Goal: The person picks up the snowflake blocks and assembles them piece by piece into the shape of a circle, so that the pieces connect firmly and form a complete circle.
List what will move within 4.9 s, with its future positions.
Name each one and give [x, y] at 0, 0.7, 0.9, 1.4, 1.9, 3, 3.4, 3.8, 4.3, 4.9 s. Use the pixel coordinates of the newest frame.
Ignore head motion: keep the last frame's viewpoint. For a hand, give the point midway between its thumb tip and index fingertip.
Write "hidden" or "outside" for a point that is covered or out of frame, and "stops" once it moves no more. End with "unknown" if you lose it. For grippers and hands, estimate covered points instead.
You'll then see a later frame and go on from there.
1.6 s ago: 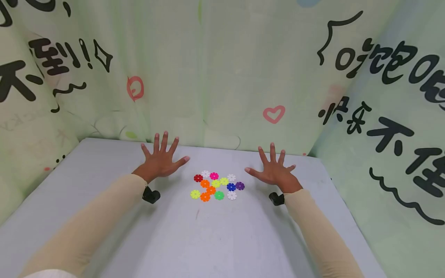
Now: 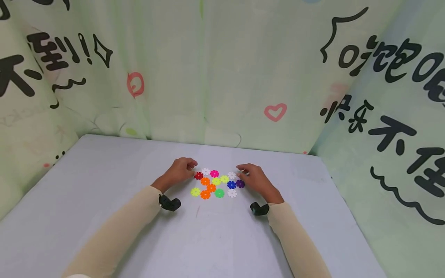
red snowflake block: [199, 176] [199, 175] [199, 175] [198, 174] [198, 174] [204, 178] [206, 178] [207, 180] [208, 181] [211, 181]
white snowflake block: [232, 176] [232, 175] [232, 175] [232, 175] [232, 176] [228, 180] [224, 180] [220, 180] [218, 180] [217, 179]
left hand: [202, 169] [207, 173] [207, 174] [207, 174] [204, 172] [211, 174] [213, 174] [213, 175] [215, 177] [217, 177]
right hand: [242, 170] [237, 174] [237, 174] [238, 174] [238, 173] [234, 178] [231, 179] [228, 178] stops

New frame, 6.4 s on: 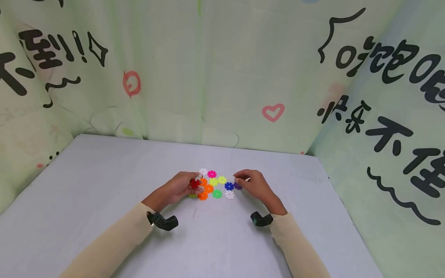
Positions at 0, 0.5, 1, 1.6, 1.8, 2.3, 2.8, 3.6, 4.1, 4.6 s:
red snowflake block: [194, 184] [195, 186] [194, 188] [196, 189] [198, 190] [199, 193] [202, 194] [204, 191] [203, 191] [200, 193]
white snowflake block: [199, 178] [200, 179] [199, 182] [201, 183] [203, 184] [205, 186] [207, 187] [211, 185] [210, 185] [207, 186]
purple snowflake block: [238, 185] [237, 185] [238, 185] [235, 181] [233, 181] [225, 180] [219, 180] [216, 179] [214, 180] [212, 181]
left hand: [207, 176] [209, 178] [209, 179] [211, 181] [212, 182] [214, 186] [218, 186] [220, 184] [219, 184] [216, 183]
right hand: [241, 178] [244, 182] [243, 184] [242, 179] [240, 179] [233, 179] [225, 176] [222, 175] [221, 177] [226, 177]

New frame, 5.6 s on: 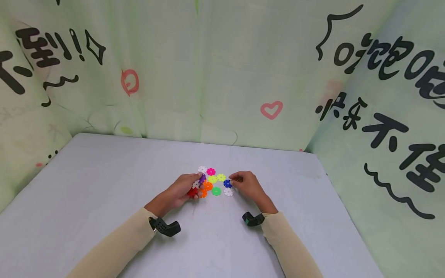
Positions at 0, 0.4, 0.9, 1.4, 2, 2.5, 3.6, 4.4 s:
blue snowflake block: [227, 183] [227, 183] [227, 182] [227, 183] [226, 179] [221, 181] [211, 182] [207, 182]
right hand: [236, 180] [233, 181] [233, 182] [234, 181] [233, 177] [228, 179] [221, 178] [218, 180]

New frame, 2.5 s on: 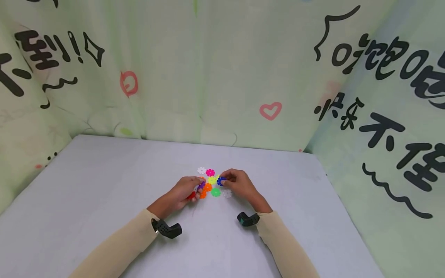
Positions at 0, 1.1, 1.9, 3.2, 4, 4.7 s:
blue snowflake block: [220, 181] [210, 182] [206, 182] [204, 177] [202, 178] [202, 180]
right hand: [227, 179] [220, 178] [217, 180] [228, 174] [226, 177] [228, 171]

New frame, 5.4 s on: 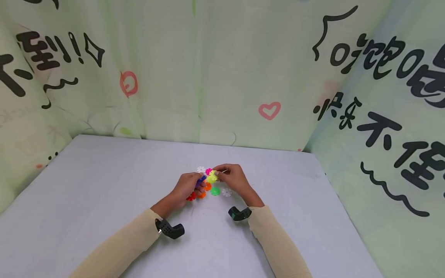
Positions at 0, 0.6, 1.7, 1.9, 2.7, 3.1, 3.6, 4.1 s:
yellow snowflake block: [213, 175] [210, 175] [208, 175] [207, 175] [200, 170] stops
left hand: [211, 176] [212, 177] [211, 175] [211, 175] [203, 167] stops

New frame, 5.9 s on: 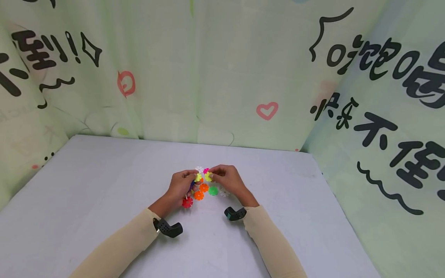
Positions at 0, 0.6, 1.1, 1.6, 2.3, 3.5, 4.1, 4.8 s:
yellow snowflake block: [208, 177] [204, 176] [203, 178] [202, 177] [201, 175] [196, 172] [195, 176] [195, 177]
white snowflake block: [224, 192] [224, 192] [224, 192] [224, 192] [224, 192] [224, 191] [224, 191] [218, 184]
right hand: [216, 173] [213, 173] [213, 177] [212, 176] [214, 172] [231, 187] [230, 191] [226, 181]

